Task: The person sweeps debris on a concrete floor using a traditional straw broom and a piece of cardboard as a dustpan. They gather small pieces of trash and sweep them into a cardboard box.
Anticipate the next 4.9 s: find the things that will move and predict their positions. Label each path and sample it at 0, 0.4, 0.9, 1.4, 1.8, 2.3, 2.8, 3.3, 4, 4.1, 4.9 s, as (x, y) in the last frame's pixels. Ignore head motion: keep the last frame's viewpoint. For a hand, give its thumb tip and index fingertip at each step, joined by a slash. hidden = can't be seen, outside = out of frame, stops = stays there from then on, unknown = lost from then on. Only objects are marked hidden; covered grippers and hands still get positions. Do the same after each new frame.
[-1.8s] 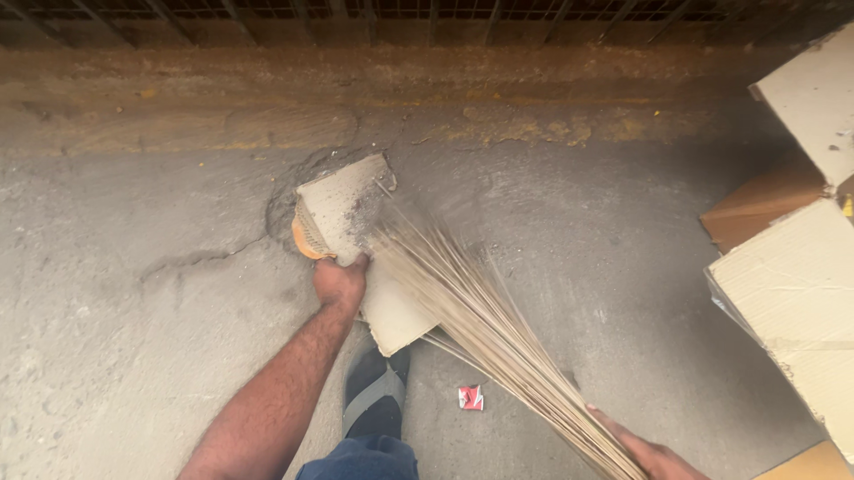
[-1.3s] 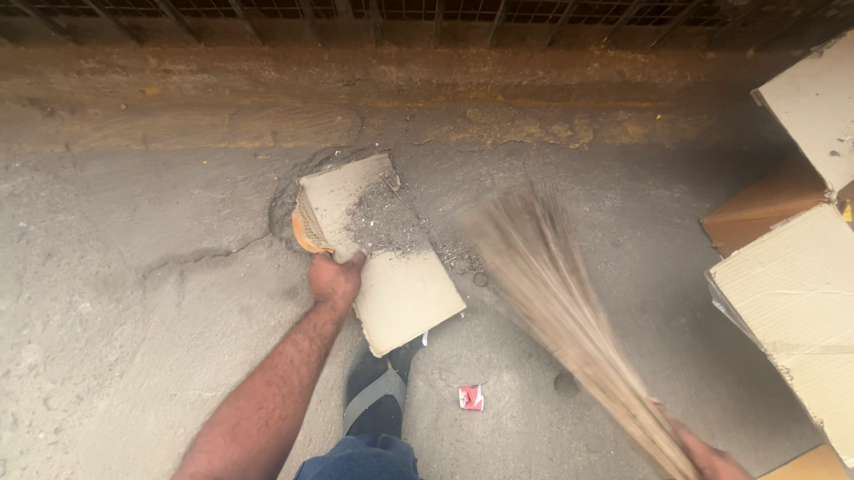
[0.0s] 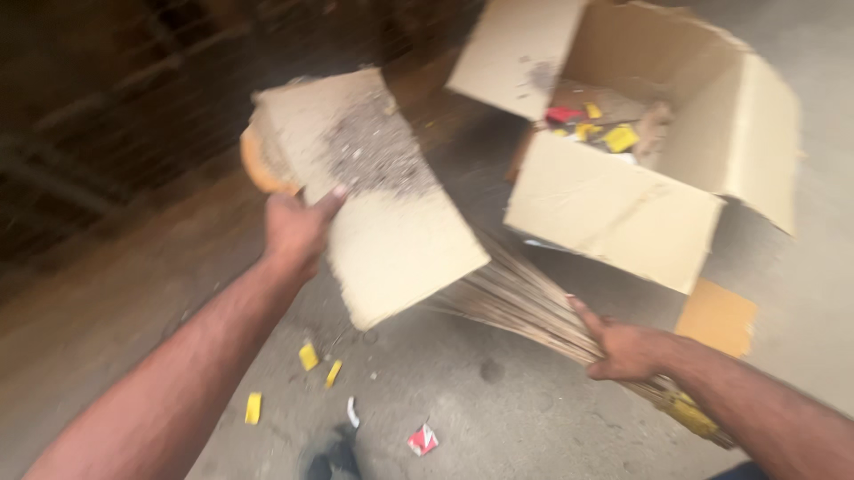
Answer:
torn cardboard sheet: (367, 197) (607, 96) (519, 100) (205, 298) (129, 459) outside outside outside outside outside outside
straw broom: (547, 313) (578, 300) (556, 276) (477, 290) (410, 321) stops
red and white wrapper: (423, 440) (423, 440) (423, 440) (423, 440) (407, 479) (347, 440) (296, 371) (299, 394) (304, 429) (294, 420) outside
yellow rectangular scrap: (308, 356) (308, 356) (308, 356) (308, 356) (308, 356) (308, 356) (322, 385) (320, 405) (318, 435) (306, 432) (144, 465)
narrow yellow scrap: (334, 372) (334, 372) (334, 372) (334, 372) (334, 372) (334, 372) (334, 389) (334, 407) (289, 426) (276, 429) (147, 464)
yellow rectangular scrap: (254, 408) (254, 408) (254, 408) (254, 408) (254, 408) (254, 408) (254, 408) (254, 408) (254, 408) (254, 408) (249, 426)
left hand: (344, 195)/(335, 192) (590, 76)/(566, 65) (503, 79)/(484, 60) (186, 305)/(158, 290) (120, 479)/(105, 472) outside outside outside outside outside outside
right hand: (589, 371)/(579, 295) (604, 373)/(591, 293) (609, 350)/(592, 270) (532, 352)/(530, 287) outside/(367, 474) (340, 479)/(318, 466) (290, 426)/(267, 408) (312, 420)/(303, 418) (295, 445)/(282, 443) (284, 442)/(274, 437) (230, 443)/(223, 435)

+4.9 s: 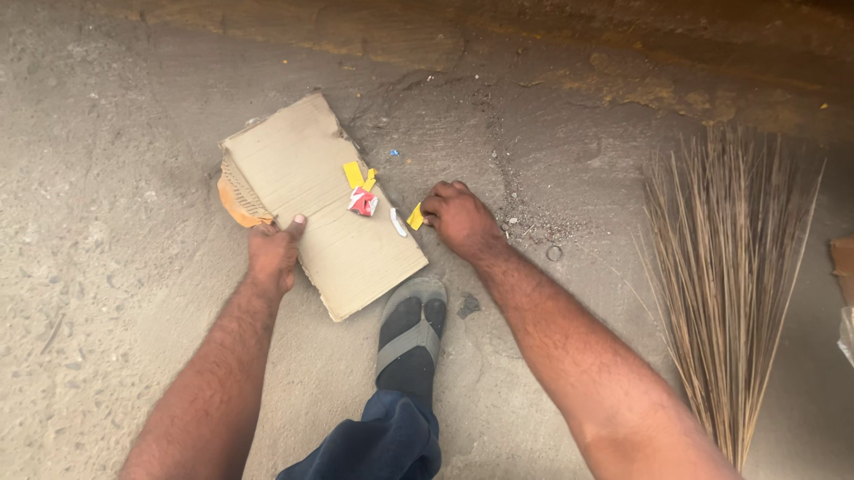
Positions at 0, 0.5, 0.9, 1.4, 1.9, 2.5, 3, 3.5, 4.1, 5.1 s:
torn cardboard sheet: (323, 207) (327, 208) (363, 202) (393, 198) (355, 197) (538, 167) outside outside outside outside
open cardboard box: (845, 287) (845, 287) (845, 287) (845, 287) (845, 287) (845, 287) (845, 287) (845, 287) (845, 287) outside
red and white wrapper: (363, 201) (363, 201) (407, 203) (435, 203) (397, 198) (564, 179) outside outside stops
curved white scrap: (398, 223) (398, 223) (440, 238) (467, 235) (436, 223) (607, 230) outside hidden hidden hidden
yellow rectangular scrap: (352, 173) (352, 173) (401, 175) (431, 174) (390, 167) (582, 140) outside hidden hidden hidden
narrow yellow scrap: (370, 179) (370, 179) (419, 183) (450, 184) (412, 176) (607, 154) outside hidden hidden hidden
yellow rectangular scrap: (416, 216) (418, 208) (433, 226) (467, 209) (468, 200) (598, 169) outside hidden hidden hidden
left hand: (303, 220)/(296, 213) (306, 218)/(299, 210) (346, 212)/(340, 200) (371, 207)/(363, 196) (334, 210)/(322, 194) (512, 170)/(504, 159) outside outside outside outside
right hand: (426, 224)/(423, 211) (424, 207)/(425, 204) (568, 255)/(625, 218) (646, 363)/(748, 343) (471, 211)/(480, 195) (674, 286)/(702, 235) outside outside outside outside

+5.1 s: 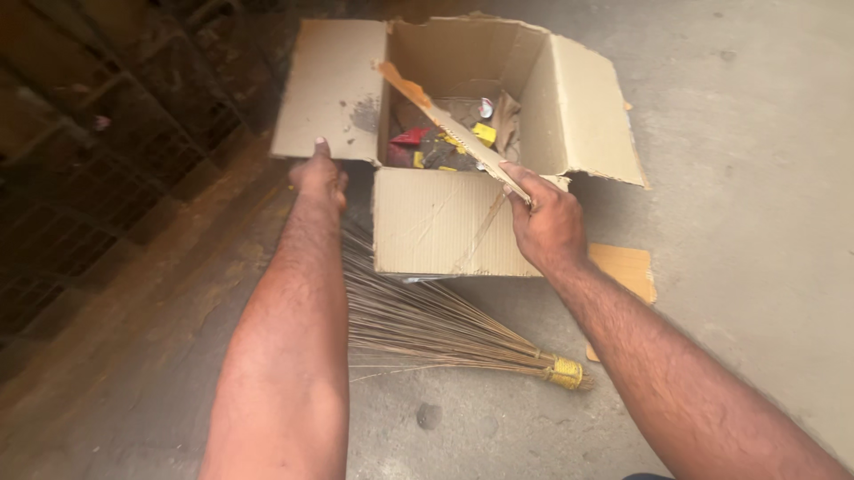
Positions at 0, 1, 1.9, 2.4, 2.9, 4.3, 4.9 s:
torn cardboard sheet: (454, 133) (537, 118) (86, 343) outside outside hidden outside
straw broom: (420, 320) (420, 320) (400, 325) (391, 321) (303, 467) outside outside
open cardboard box: (456, 140) (456, 102) (477, 144) stops
left hand: (326, 135)/(322, 147) (392, 118)/(380, 122) (157, 387)/(172, 373) outside outside outside outside
right hand: (510, 187)/(507, 159) (576, 169)/(576, 157) (497, 397)/(497, 329) (484, 401)/(486, 342) outside outside outside

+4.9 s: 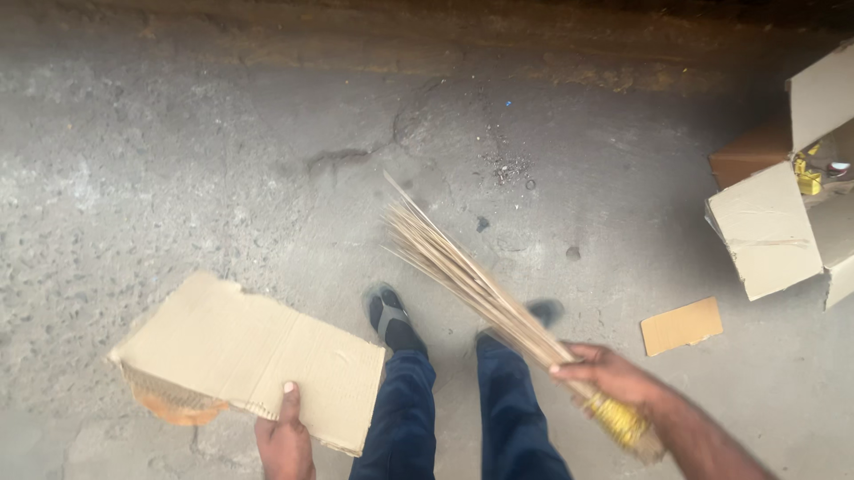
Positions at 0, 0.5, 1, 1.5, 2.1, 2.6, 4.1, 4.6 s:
torn cardboard sheet: (251, 360) (284, 343) (318, 298) (377, 203) (410, 151) (407, 138) (413, 127) (412, 127)
straw broom: (507, 313) (572, 272) (586, 233) (598, 266) (585, 244) (541, 239) (461, 247) (529, 231)
left hand: (289, 391)/(282, 379) (326, 366)/(323, 360) (345, 329)/(341, 320) (376, 222)/(370, 207) (404, 168)/(395, 151) (405, 158)/(388, 145) (406, 149)/(389, 133) (404, 148)/(389, 134)
right hand: (556, 369)/(564, 350) (622, 324)/(622, 311) (651, 314)/(650, 282) (595, 345)/(618, 335) (533, 304)/(579, 303) (505, 298)/(538, 285) (467, 325)/(485, 306) (515, 292)/(534, 275)

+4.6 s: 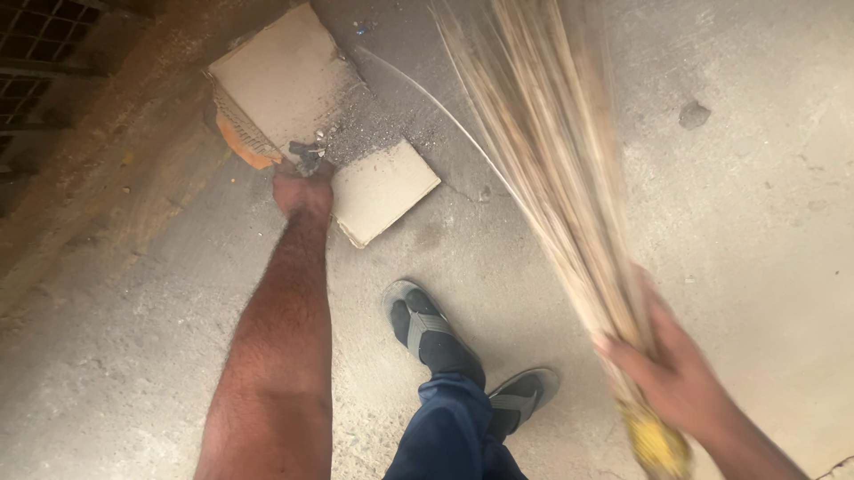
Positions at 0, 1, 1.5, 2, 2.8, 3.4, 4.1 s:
torn cardboard sheet: (324, 127) (312, 134) (315, 110) (474, 41) outside outside outside
straw broom: (574, 200) (528, 278) (600, 284) (635, 320) outside outside outside
dark gray scrap: (307, 155) (307, 155) (295, 157) (525, 92) hidden hidden hidden
left hand: (329, 165)/(303, 156) (322, 176)/(292, 164) (324, 162)/(300, 138) (467, 119)/(441, 83) outside outside outside
right hand: (589, 338)/(623, 269) outside/(654, 387) outside/(683, 400) outside/(653, 402) outside outside outside

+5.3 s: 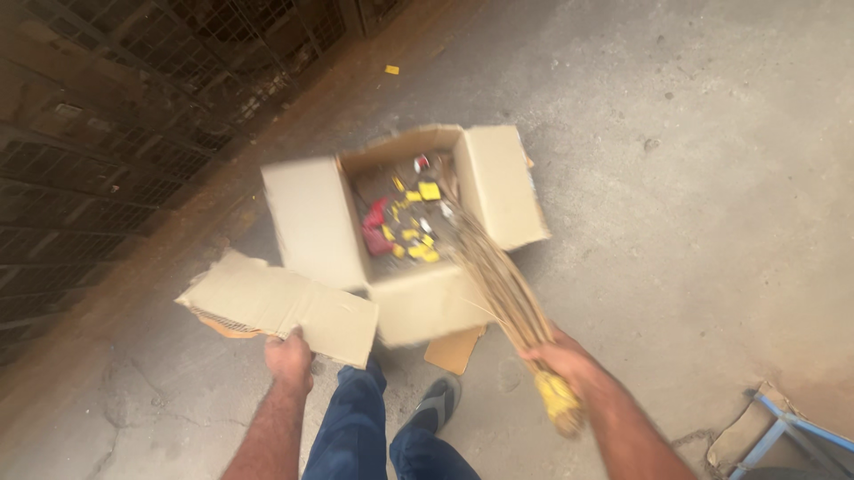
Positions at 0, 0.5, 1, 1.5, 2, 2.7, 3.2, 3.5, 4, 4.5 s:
torn cardboard sheet: (280, 307) (359, 306) (348, 294) (325, 283) (301, 311) (260, 363) (173, 397) (165, 392) (156, 403) (143, 406)
straw broom: (507, 300) (604, 370) (641, 373) (477, 224) (525, 129) (328, 205) (336, 127) (200, 230) (267, 159) (222, 226)
open cardboard box: (407, 220) (553, 286) (583, 283) (485, 243) stops
yellow rectangular scrap: (392, 69) (392, 69) (392, 69) (392, 69) (392, 69) (239, 204) (157, 258) stops
left hand: (300, 327)/(294, 325) (356, 320)/(352, 318) (347, 313)/(345, 311) (327, 299)/(323, 290) (301, 329)/(294, 323) (266, 379)/(258, 377) (187, 407)/(183, 404) (178, 407)/(180, 404) (166, 415)/(167, 412) (152, 415)/(151, 414)
right hand: (525, 356)/(534, 328) (603, 423)/(616, 407) (600, 456)/(623, 426) (494, 374)/(500, 336) (528, 225)/(547, 195) (402, 276)/(378, 244) (377, 214)/(373, 168) (269, 285)/(259, 247) (291, 242)/(293, 213) (260, 308)/(243, 257)

